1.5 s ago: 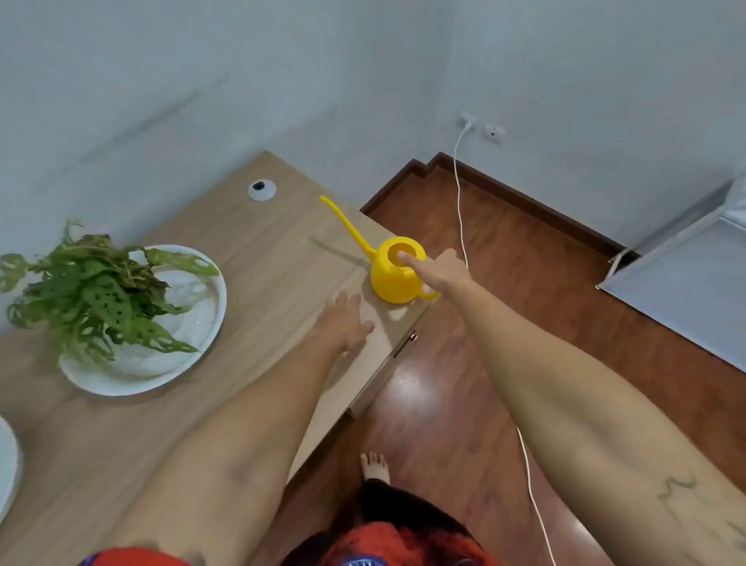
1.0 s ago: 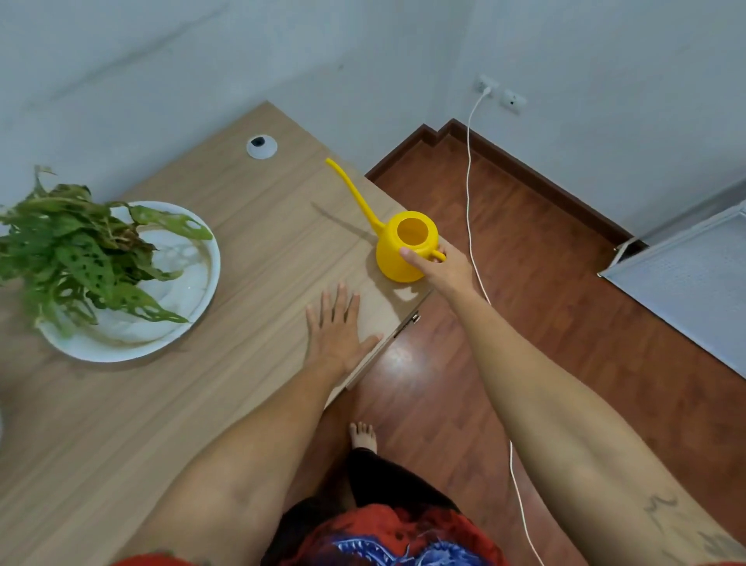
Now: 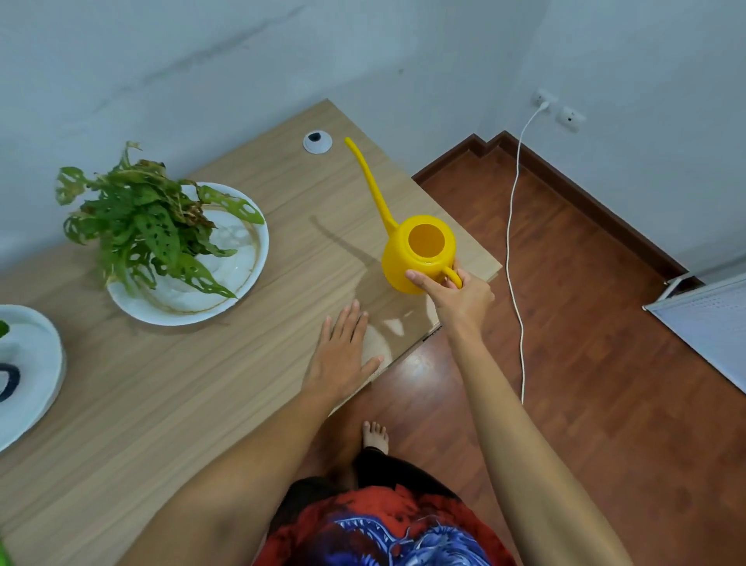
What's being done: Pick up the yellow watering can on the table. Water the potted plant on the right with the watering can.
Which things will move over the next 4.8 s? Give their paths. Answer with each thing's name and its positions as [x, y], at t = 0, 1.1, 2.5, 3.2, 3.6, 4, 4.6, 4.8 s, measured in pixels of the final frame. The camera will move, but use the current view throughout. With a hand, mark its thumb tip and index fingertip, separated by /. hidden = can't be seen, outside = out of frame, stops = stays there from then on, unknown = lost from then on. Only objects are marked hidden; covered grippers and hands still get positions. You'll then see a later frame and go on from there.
yellow watering can: [418, 254] [177, 373] [135, 383] [156, 353] [136, 333] [114, 316] [91, 305] [83, 309]
left hand: [380, 353]/[361, 311] [175, 414]/[143, 385] [172, 426]/[139, 397] stops
right hand: [409, 271]/[430, 279] [181, 387]/[211, 405] [124, 379]/[170, 397] [137, 351]/[200, 373] [103, 333]/[192, 350] [82, 311]/[170, 331] [58, 297]/[144, 317] [54, 300]/[135, 321]

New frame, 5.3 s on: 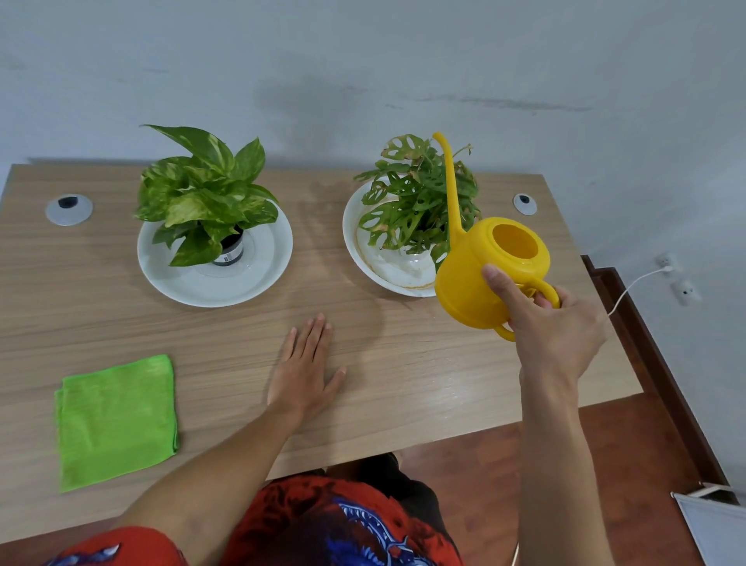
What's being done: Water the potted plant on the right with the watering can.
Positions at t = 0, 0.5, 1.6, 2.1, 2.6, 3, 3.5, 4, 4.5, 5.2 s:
yellow watering can: [490, 273] [487, 290] [510, 328] [524, 320] [529, 301] [527, 283] [519, 263] [512, 249] [495, 247] [487, 256]
right hand: [486, 260]/[512, 302] [484, 283]/[510, 323] [510, 323]/[534, 352] [526, 312]/[548, 350] [533, 290]/[551, 335] [526, 265]/[549, 309] [520, 239]/[539, 280] [512, 223]/[535, 258] [492, 226]/[519, 262] [484, 239]/[519, 272]

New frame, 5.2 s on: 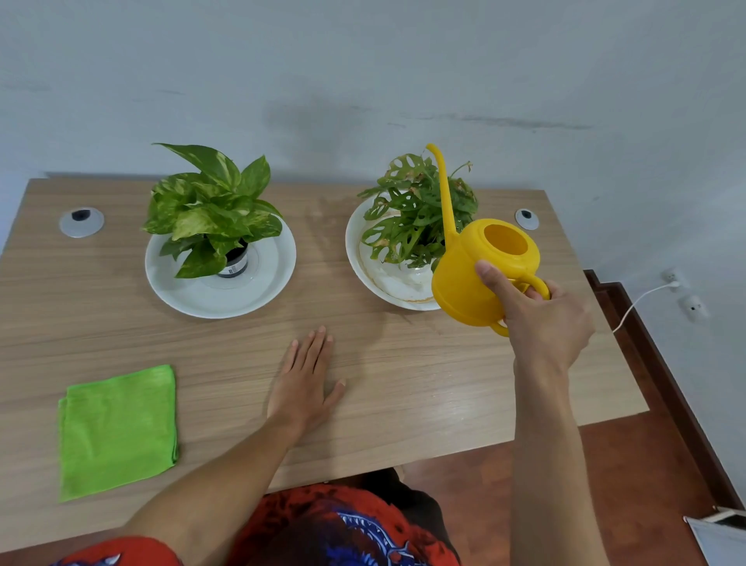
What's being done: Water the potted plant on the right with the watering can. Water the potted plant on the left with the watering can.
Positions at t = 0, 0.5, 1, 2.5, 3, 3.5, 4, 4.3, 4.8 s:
yellow watering can: [484, 272] [509, 283] [526, 310] [348, 316] [322, 311] [305, 309] [284, 304] [275, 290] [279, 270]
left hand: [340, 379]/[325, 337] [340, 378]/[323, 338] [340, 378]/[325, 338] [275, 379]/[251, 346] stops
right hand: [481, 255]/[515, 288] [506, 263]/[537, 302] [526, 291]/[553, 335] [334, 321]/[380, 334] [305, 318]/[356, 328] [290, 316]/[340, 326] [267, 308]/[327, 324] [258, 295]/[315, 306] [260, 274]/[325, 291]

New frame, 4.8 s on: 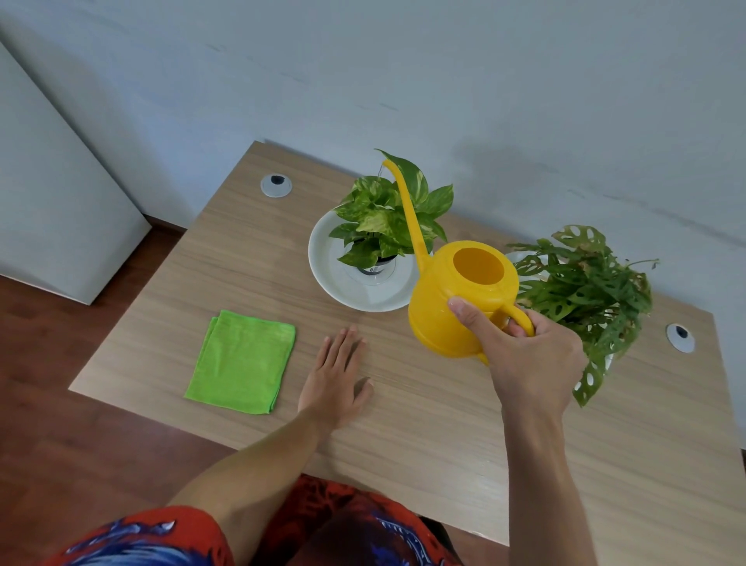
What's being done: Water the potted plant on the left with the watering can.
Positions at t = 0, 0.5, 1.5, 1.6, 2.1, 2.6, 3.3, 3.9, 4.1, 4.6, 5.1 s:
yellow watering can: [462, 299] [478, 302] [505, 332] [505, 335] [502, 353] [474, 366] [460, 345] [464, 321] [465, 312] [470, 291] [486, 294]
right hand: [454, 298]/[488, 334] [469, 300]/[504, 338] [500, 326]/[533, 359] [501, 330]/[534, 363] [501, 358]/[531, 377] [475, 373]/[501, 366] [459, 353]/[480, 368] [459, 323]/[491, 344] [460, 312]/[487, 338] [462, 285]/[498, 321] [480, 288]/[513, 327]

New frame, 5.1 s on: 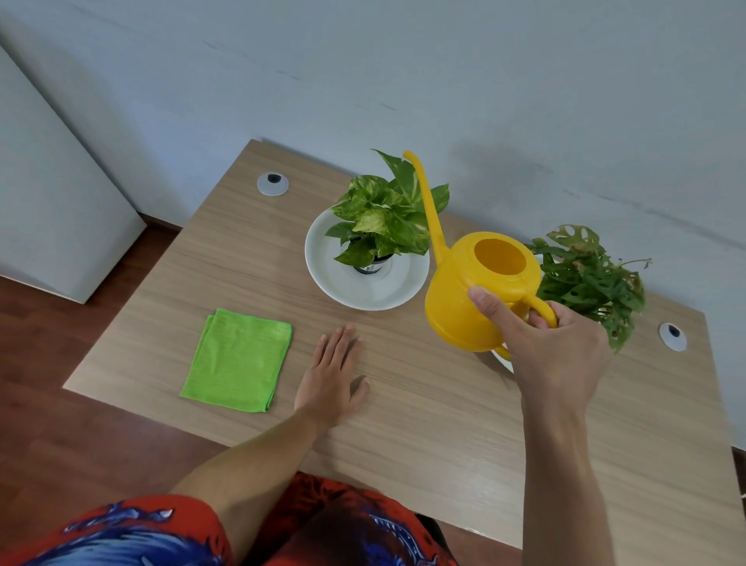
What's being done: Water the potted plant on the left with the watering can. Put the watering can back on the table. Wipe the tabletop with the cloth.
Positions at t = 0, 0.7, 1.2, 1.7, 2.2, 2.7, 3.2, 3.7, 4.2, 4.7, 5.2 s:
yellow watering can: [481, 292] [499, 319] [501, 340] [483, 347] [465, 331] [500, 345] [621, 446] [728, 559] [712, 550] [709, 543] [716, 544]
left hand: [363, 382]/[357, 341] [363, 383]/[357, 341] [364, 383]/[356, 342] [364, 382]/[357, 344] [363, 381]/[354, 347] [375, 378]/[365, 348] [488, 442]/[480, 406] [613, 512]/[600, 462] [619, 524]/[615, 470] [614, 520]/[614, 468] [624, 526]/[612, 468]
right hand: [475, 285]/[508, 325] [500, 313]/[528, 351] [503, 341]/[533, 359] [483, 357]/[514, 367] [464, 347]/[488, 369] [509, 376]/[528, 368] [644, 469]/[657, 527] outside [737, 564]/outside [741, 563]/outside outside

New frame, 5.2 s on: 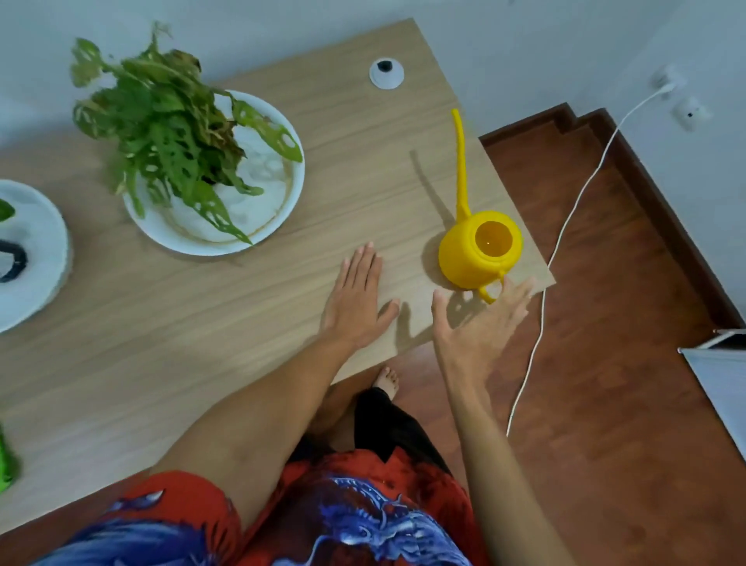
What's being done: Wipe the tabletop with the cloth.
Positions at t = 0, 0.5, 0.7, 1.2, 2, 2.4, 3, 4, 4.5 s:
folded green cloth: [6, 462] [6, 462] [6, 462] outside [111, 363] [188, 324] [227, 311] [300, 273] [310, 272]
left hand: [393, 301]/[373, 257] [197, 376]/[173, 337] [101, 410]/[79, 379] outside [114, 352]/[82, 325] [198, 308]/[171, 281] [249, 314]/[229, 284] [285, 289]/[257, 269] [233, 282]/[193, 268]
right hand: [440, 291]/[514, 279] [248, 353]/[272, 317] [166, 376]/[186, 336] [131, 366]/[146, 327] [227, 363]/[255, 326] [333, 303]/[357, 275] [357, 264]/[367, 238] [330, 258]/[349, 232] [266, 284]/[282, 245]

